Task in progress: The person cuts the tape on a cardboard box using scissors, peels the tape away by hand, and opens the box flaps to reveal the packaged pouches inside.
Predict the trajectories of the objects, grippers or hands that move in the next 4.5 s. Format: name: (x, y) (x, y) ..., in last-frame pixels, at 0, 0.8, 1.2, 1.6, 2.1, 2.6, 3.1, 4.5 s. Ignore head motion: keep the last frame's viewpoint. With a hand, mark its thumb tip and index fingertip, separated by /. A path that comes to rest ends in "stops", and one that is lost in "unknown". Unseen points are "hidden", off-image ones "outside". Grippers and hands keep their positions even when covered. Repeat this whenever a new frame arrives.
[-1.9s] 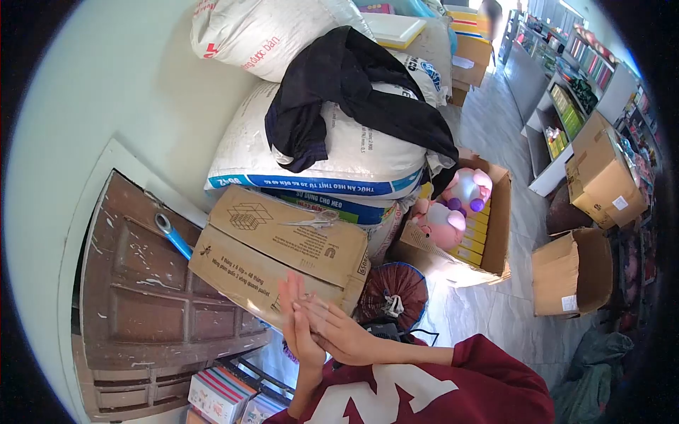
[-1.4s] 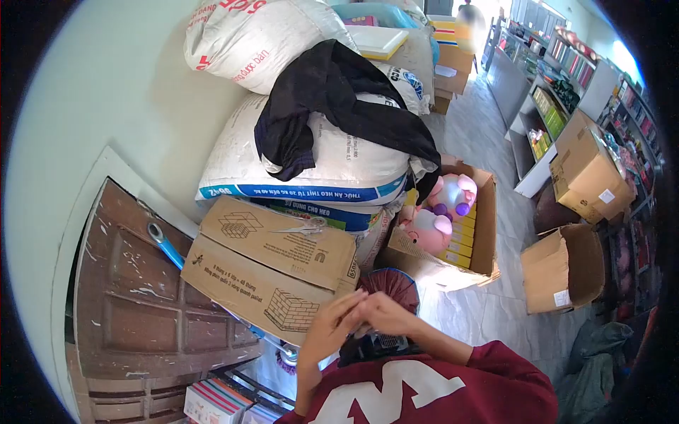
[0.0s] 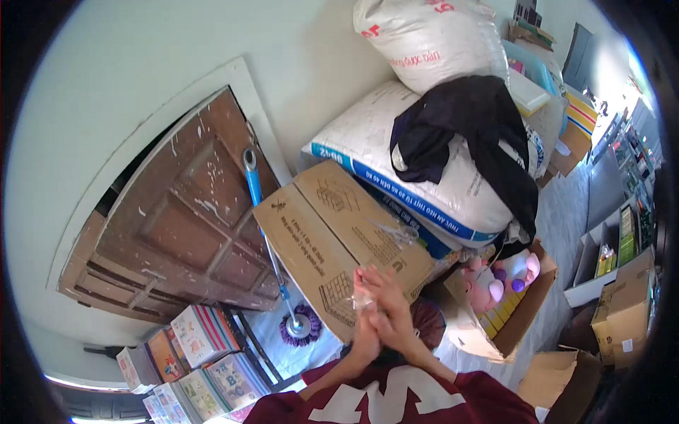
piece of clear packing tape: (363, 301) (368, 129) (367, 134) stops
left hand: (373, 303)/(364, 274) (371, 145)/(372, 129) (374, 143)/(373, 134) (344, 249)/(351, 237) (366, 311)/(363, 293) (366, 311)/(364, 294) (365, 310)/(364, 294) (358, 296)/(348, 288)
right hand: (377, 304)/(376, 273) (428, 317)/(423, 314) (422, 304)/(416, 299) (413, 311)/(412, 301) (387, 304)/(388, 305) (387, 304)/(389, 303) (377, 298)/(379, 302) (381, 291)/(384, 294)

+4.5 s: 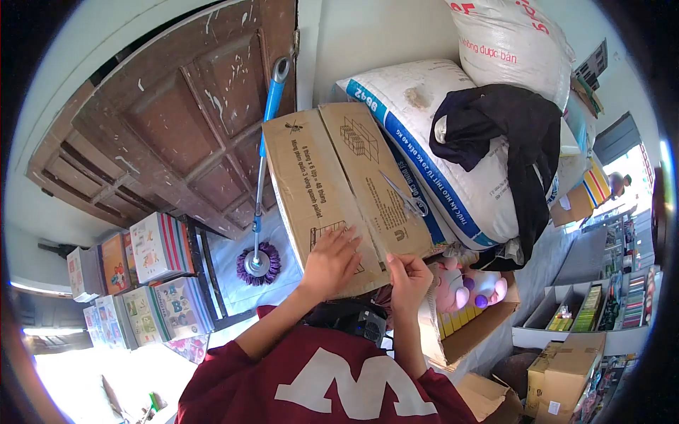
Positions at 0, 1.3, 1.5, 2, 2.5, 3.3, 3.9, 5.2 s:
piece of clear packing tape: (382, 252) (354, 220) (375, 211) (332, 138) (401, 256) (365, 297) (392, 269) (362, 240)
left hand: (358, 253)/(348, 240) (334, 178)/(343, 180) (335, 178)/(344, 181) (360, 150)/(369, 155) (422, 288)/(425, 283) (372, 240)/(369, 214) (367, 257)/(370, 246) (339, 231)/(338, 226)
right hand: (390, 256)/(391, 260) (363, 262)/(389, 233) (364, 261)/(411, 224) (366, 258)/(410, 227) (408, 283)/(413, 247) (379, 318)/(377, 313) (429, 276)/(427, 269) (381, 245)/(385, 232)

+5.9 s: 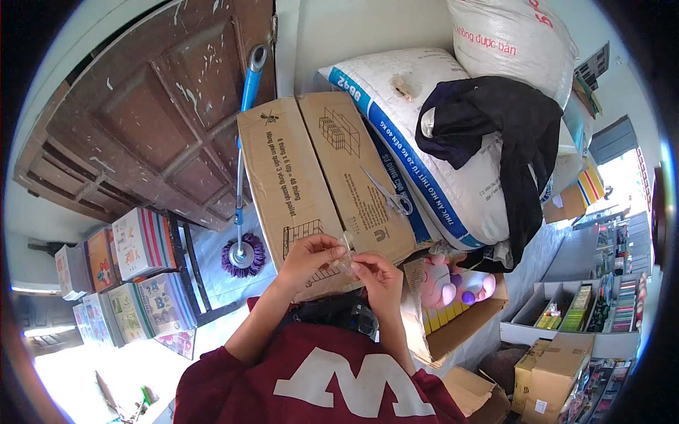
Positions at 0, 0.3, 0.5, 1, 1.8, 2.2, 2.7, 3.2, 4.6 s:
printed brown cardboard box: (325, 188) (325, 188) (325, 188) (325, 188) (325, 188) (325, 188) (325, 188) (325, 188) (314, 176)
piece of clear packing tape: (346, 258) (355, 256) (353, 269) (370, 256) (410, 88) stops
left hand: (339, 248)/(341, 247) (347, 256)/(348, 249) (348, 264)/(351, 258) (356, 249)/(359, 239) (412, 102)/(418, 95) (390, 103)/(400, 94) (268, 117)/(272, 111) (272, 95)/(276, 92) (300, 100)/(295, 106)
right hand: (356, 266)/(354, 259) (363, 266)/(362, 255) (363, 273)/(362, 263) (378, 265)/(384, 251) (416, 301)/(428, 293) (397, 303)/(399, 293) (387, 325)/(396, 314) (396, 236)/(408, 224) (390, 189)/(400, 191)

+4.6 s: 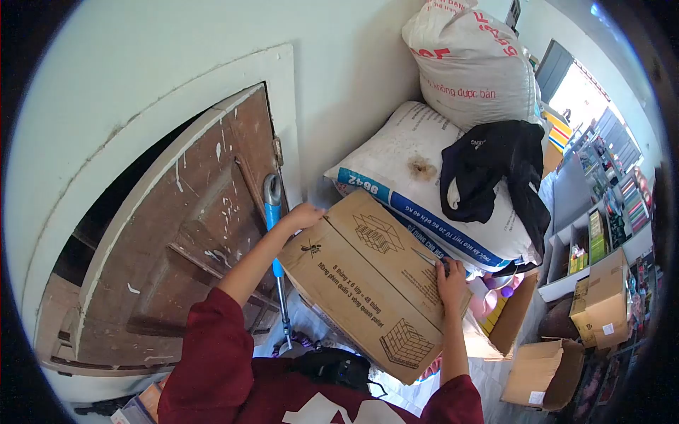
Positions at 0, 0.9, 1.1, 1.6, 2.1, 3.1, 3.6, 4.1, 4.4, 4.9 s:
printed brown cardboard box: (371, 281) (361, 299) (357, 304) (360, 312) (362, 316) (366, 301) (364, 297) (374, 285) (377, 276) (375, 277)
silver scissors: (436, 264) (433, 268) (436, 266) (438, 324) (457, 408) (424, 382) (428, 348) (469, 308) (485, 272) hidden
left hand: (325, 214)/(319, 221) (268, 245)/(257, 241) (247, 278)/(233, 273) (248, 304)/(239, 295) (339, 347)/(322, 328) (336, 342)/(321, 323) (319, 342)/(318, 327) (321, 291)/(320, 269) (320, 292)/(327, 273) (318, 289)/(324, 275)
right hand: (442, 264)/(447, 260) (435, 272)/(443, 262) (437, 271)/(447, 264) (432, 338)/(438, 332) (452, 412)/(455, 406) (423, 386)/(427, 378) (424, 331)/(414, 322) (462, 295)/(465, 284) (488, 250)/(484, 251) (482, 239)/(486, 247)

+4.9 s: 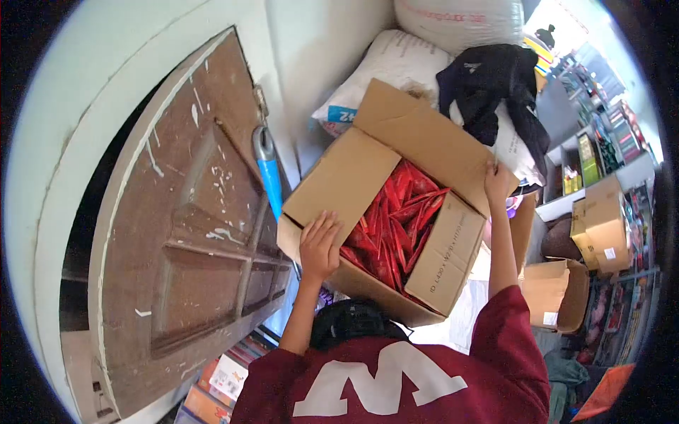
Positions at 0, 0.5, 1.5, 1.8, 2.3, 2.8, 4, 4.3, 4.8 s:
printed brown cardboard box: (387, 214) (380, 224) (410, 215) (420, 219) (437, 232) (456, 244) (440, 228) (409, 226) (409, 229)
silver scissors: hidden hidden (496, 252) (513, 248) (515, 242) hidden (518, 283) hidden hidden
left hand: (336, 241)/(339, 224) (331, 245)/(337, 226) (340, 245)/(334, 222) (350, 245)/(342, 217) (340, 241)/(333, 228) (364, 234)/(348, 211) (266, 150)/(253, 143) (273, 148)/(249, 153) (273, 139)/(248, 139)
right hand: (490, 162)/(494, 170) (454, 223)/(452, 214) (489, 249)/(509, 218) (504, 256)/(513, 231) (503, 256)/(519, 233) (515, 264)/(514, 248) (512, 286)/(508, 289) (460, 283)/(456, 282) (470, 286)/(456, 289)

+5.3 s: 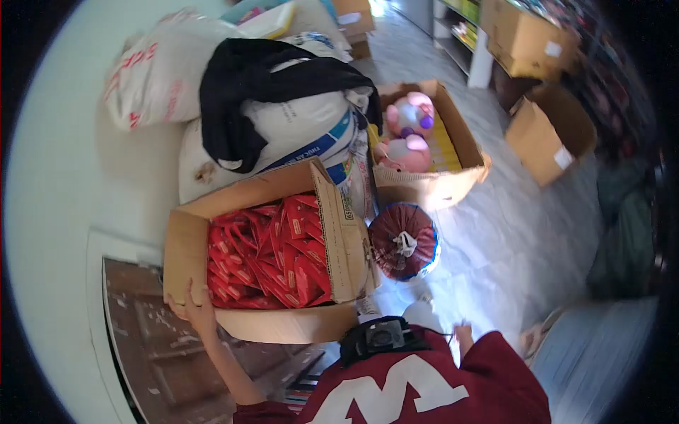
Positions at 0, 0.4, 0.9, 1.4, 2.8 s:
printed brown cardboard box: (267, 254) (279, 263) (284, 263) (272, 266) (272, 266)
silver scissors: hidden (488, 310) (491, 328) (518, 260) (473, 222)
left hand: (206, 288)/(191, 282) (284, 304)/(274, 298) (401, 263)/(396, 244) (419, 278)/(422, 256) (352, 321)/(331, 296)
right hand: (455, 325)/(457, 328) (482, 310)/(483, 315) (487, 326)/(488, 330) (522, 245)/(518, 243) (475, 210)/(463, 205)

